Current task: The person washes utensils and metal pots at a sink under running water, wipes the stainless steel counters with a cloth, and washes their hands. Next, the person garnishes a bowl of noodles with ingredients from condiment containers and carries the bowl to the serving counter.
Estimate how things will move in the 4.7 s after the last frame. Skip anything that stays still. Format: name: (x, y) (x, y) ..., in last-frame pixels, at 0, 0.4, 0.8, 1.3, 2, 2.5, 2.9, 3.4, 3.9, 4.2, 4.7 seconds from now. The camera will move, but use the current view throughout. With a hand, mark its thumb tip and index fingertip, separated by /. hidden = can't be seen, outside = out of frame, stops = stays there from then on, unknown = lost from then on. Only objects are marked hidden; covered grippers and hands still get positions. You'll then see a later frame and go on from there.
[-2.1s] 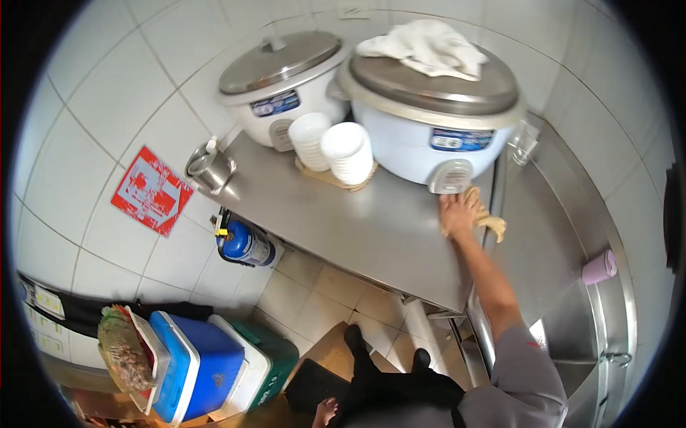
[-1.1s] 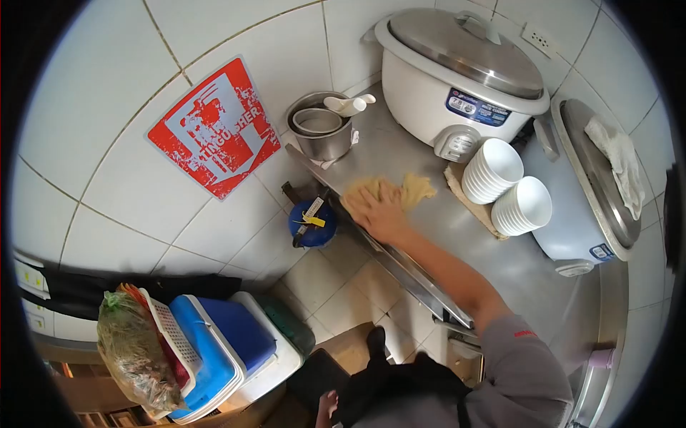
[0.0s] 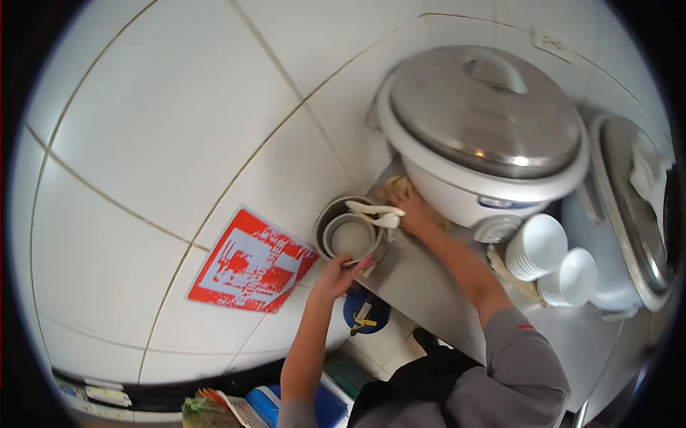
yellow cleaning cloth: (399, 190) (430, 228) (430, 228) hidden hidden hidden hidden hidden hidden hidden hidden
large steel pot: (349, 232) (371, 260) (574, 395) hidden hidden (574, 424) (568, 422) stops
white plastic rice paddles: (375, 214) (415, 253) (570, 396) hidden hidden outside outside outside outside (585, 421) (595, 423)
small metal cup: (350, 238) (374, 272) (574, 425) hidden hidden (583, 427) (577, 425) (590, 425) (584, 425) stops
left hand: (349, 255)/(363, 253) (373, 299)/(381, 290) (548, 418)/(551, 410) unknown
right hand: (395, 209)/(390, 196) (480, 326)/(487, 309) unknown

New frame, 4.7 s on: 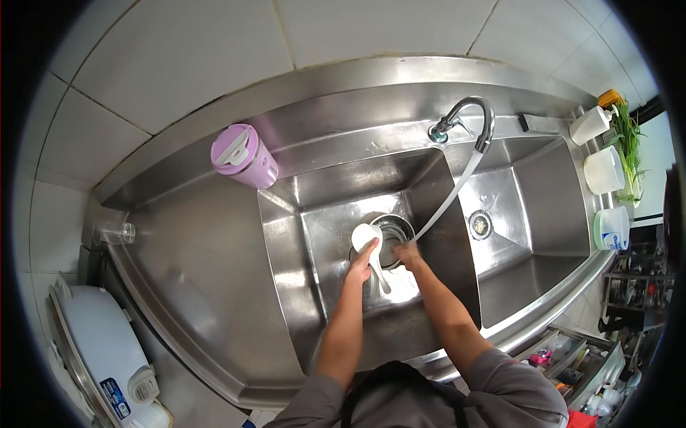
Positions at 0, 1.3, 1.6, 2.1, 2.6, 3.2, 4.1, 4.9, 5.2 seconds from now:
white plastic rice paddles: (369, 249) (320, 264) (324, 268) (353, 265) (396, 248) (407, 259) (384, 278) (341, 295) (344, 292)
small metal cup: (388, 241) (336, 250) (340, 253) (372, 254) (415, 244) (421, 250) (402, 277) (354, 295) (362, 291)
small metal cup: hidden (406, 253) (409, 246) (392, 252) (428, 246) (432, 253) hidden hidden hidden
small metal cup: hidden hidden hidden hidden hidden hidden (394, 245) (389, 258) (399, 248)
left hand: (377, 239)/(377, 240) (331, 254)/(328, 252) (335, 258)/(331, 255) (367, 259)/(362, 253) (412, 245)/(405, 241) (421, 246)/(422, 252) (397, 278)/(393, 276) (348, 298)/(338, 296) (353, 295)/(344, 290)
right hand: (392, 247)/(395, 245) (414, 249)/(414, 250) (420, 248)/(424, 241) (400, 243)/(404, 241) (442, 236)/(426, 233) (444, 242)/(431, 252) (404, 242)/(402, 243) (396, 252)/(397, 250) (404, 249)/(403, 248)

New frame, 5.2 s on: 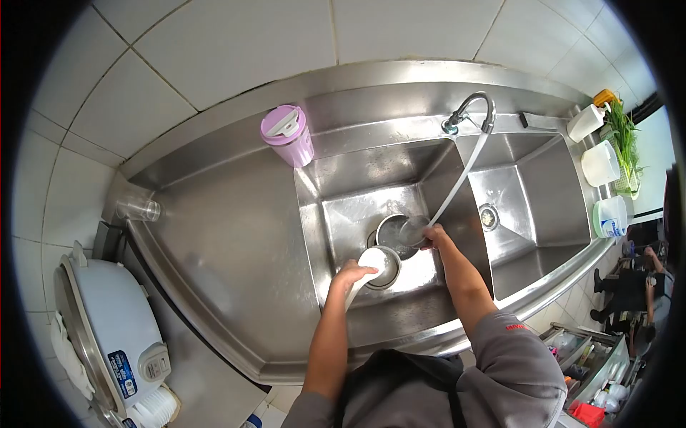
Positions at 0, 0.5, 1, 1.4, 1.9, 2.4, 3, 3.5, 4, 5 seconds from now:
large steel pot: (397, 236) (397, 236) (397, 236) (397, 236) (397, 236) (399, 233) (401, 231) (407, 253) (409, 241) (399, 292)
white plastic rice paddles: (367, 269) (369, 268) (369, 249) (367, 255) (361, 259) (366, 238) (362, 269) (353, 266) (355, 265) (359, 268)
small metal cup: (383, 267) (388, 264) (383, 236) (371, 224) (367, 225) (379, 230) (350, 234) (326, 225) (330, 221) (331, 223)
small metal cup: hidden hidden (394, 235) (384, 221) (383, 221) (392, 229) (364, 225) (339, 213) (346, 210) (346, 212)
small metal cup: (415, 232) (403, 232) (402, 234) (396, 220) (396, 220) (402, 228) (376, 217) (354, 203) (362, 199) (361, 202)
left hand: (376, 270)/(366, 267) (379, 267)/(375, 262) (377, 240)/(378, 237) (365, 235)/(373, 232) (366, 237)/(374, 237) (376, 235)/(378, 229) (346, 232)/(358, 227) (328, 224)/(339, 211) (328, 220)/(341, 210) (331, 227)/(346, 216)
right hand: (419, 233)/(419, 233) (415, 230)/(419, 218) (407, 216)/(398, 220) (409, 214)/(398, 217) (405, 212)/(402, 211) (405, 217)/(397, 212) (406, 252)/(406, 249) (431, 248)/(428, 249) (417, 233)/(419, 233) (401, 263)/(398, 272)

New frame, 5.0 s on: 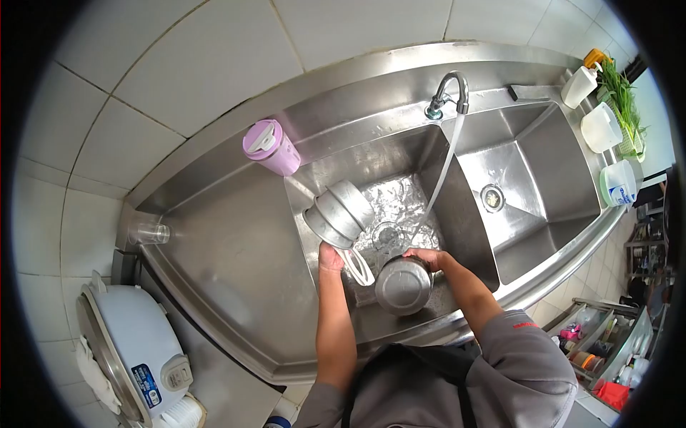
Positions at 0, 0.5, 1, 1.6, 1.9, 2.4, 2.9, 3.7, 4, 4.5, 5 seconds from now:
large steel pot: (404, 285) (423, 223) (423, 227) (423, 230) (431, 221) (436, 225) (440, 226) (430, 228) (425, 212) stops
white plastic rice paddles: (357, 265) (380, 233) (413, 241) (402, 246) (395, 244) (413, 208) (407, 234) (405, 226) (400, 220) stops
small metal cup: (325, 225) (396, 218) (425, 227) (428, 228) (432, 220) (436, 226) (441, 227) (431, 228) (426, 212) (427, 205) (427, 206)
small metal cup: (338, 213) (409, 217) hidden hidden hidden hidden hidden hidden hidden hidden hidden
small metal cup: (352, 201) (421, 217) hidden hidden hidden hidden hidden hidden hidden hidden hidden
left hand: (325, 229)/(338, 217) (390, 223)/(392, 223) (420, 229)/(407, 217) (409, 227)/(404, 222) (411, 222)/(404, 211) (408, 204)/(406, 198) (409, 235)/(407, 226) (428, 244)/(432, 243) (421, 235)/(428, 230) stops
right hand: (402, 255)/(401, 265) (427, 247)/(424, 244) (437, 256)/(435, 252) (438, 259)/(436, 255) (445, 253)/(442, 248) (446, 256)/(444, 251) (454, 258)/(450, 253) (446, 254)/(444, 252) (454, 229)/(452, 225) (465, 127)/(457, 107) (465, 121)/(457, 105)

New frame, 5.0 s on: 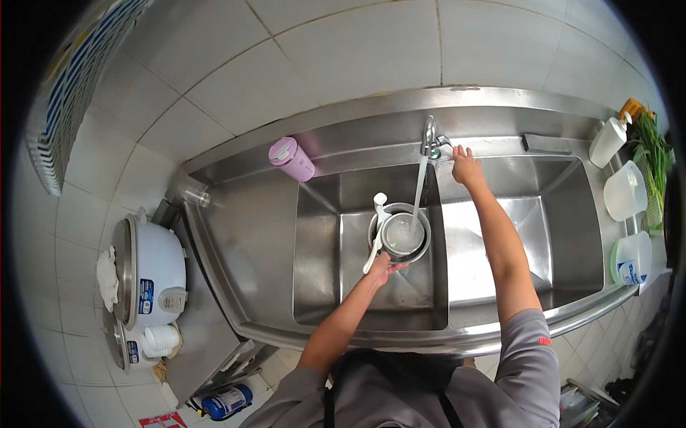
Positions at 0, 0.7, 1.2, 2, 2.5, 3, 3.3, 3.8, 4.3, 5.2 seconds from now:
large steel pot: (400, 233) (399, 235) (394, 232) (394, 231) (386, 233) (389, 234) (381, 240) (374, 237) (388, 237) (395, 238)
white plastic rice paddles: (377, 235) (373, 238) (376, 229) (375, 229) (371, 233) (373, 232) (365, 233) (359, 232) (372, 236) (375, 240)
small metal cup: (403, 233) (403, 234) (400, 233) (400, 231) (391, 232) (394, 234) (386, 238) (381, 236) (393, 236) (400, 238)
round metal drain strainer: (497, 249) (497, 249) (497, 249) (497, 249) (498, 249) (528, 231) (633, 180) (636, 182) (504, 242) (498, 248)
left hand: (389, 254)/(397, 252) (388, 256)/(393, 254) (385, 256)/(389, 253) (384, 256)/(387, 251) (383, 256)/(382, 253) (383, 256)/(383, 254) (372, 260)/(375, 257) (367, 259)/(371, 254) (382, 257)/(384, 253) (386, 260)/(391, 256)
right hand: (459, 164)/(456, 148) (464, 161)/(461, 151) (448, 163)/(454, 155) (481, 168)/(480, 162) (506, 253)/(512, 257) (538, 232)/(541, 233) (640, 188)/(642, 191) (636, 195)/(637, 195) (512, 246)/(514, 250) (476, 173)/(475, 178)

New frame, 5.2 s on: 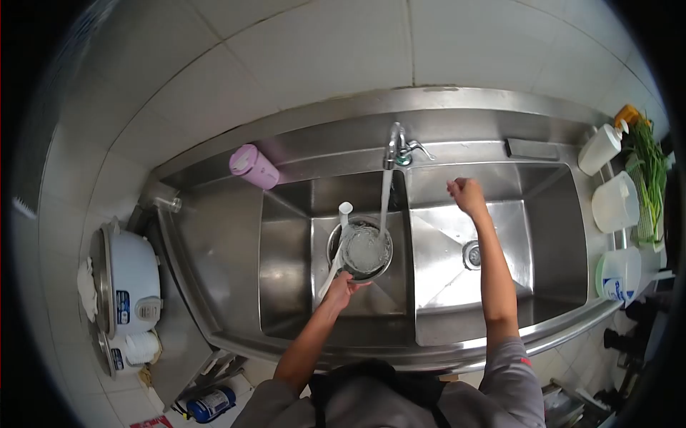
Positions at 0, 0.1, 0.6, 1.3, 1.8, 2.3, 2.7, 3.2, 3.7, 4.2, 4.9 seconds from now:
yellow cleaning cloth: (146, 377) (146, 377) (146, 377) (146, 377) (146, 377) (146, 377) (146, 377) (146, 377) (141, 378) (160, 383) (190, 375)
large steel pot: (360, 250) (350, 256) (327, 267) (307, 286) (279, 311) (214, 359) (173, 397) (153, 406) (152, 400) stops
white plastic rice paddles: (339, 253) (328, 257) (306, 267) (284, 294) (252, 329) (190, 375) (163, 409) (148, 416) (148, 409) stops
small metal cup: (366, 250) (354, 258) (334, 270) (314, 289) (279, 319) (206, 371) (167, 402) (146, 405) (145, 398) stops
left hand: (350, 274)/(357, 269) (338, 280)/(345, 276) (317, 298)/(322, 291) (298, 317)/(302, 317) (268, 349)/(273, 343) (206, 393)/(211, 387) (172, 418)/(172, 413) (154, 415)/(157, 412) (151, 408)/(153, 405) (161, 417)/(165, 413) (162, 405)/(164, 399)
right hand: (450, 183)/(449, 187) (418, 204)/(414, 207) (387, 213)/(381, 219) (431, 155)/(424, 154) (434, 130)/(435, 128) (343, 261)/(349, 247) (306, 292)/(315, 283) (164, 376)/(162, 372) (143, 382)/(138, 380) (163, 400)/(157, 396) (194, 395)/(189, 391)

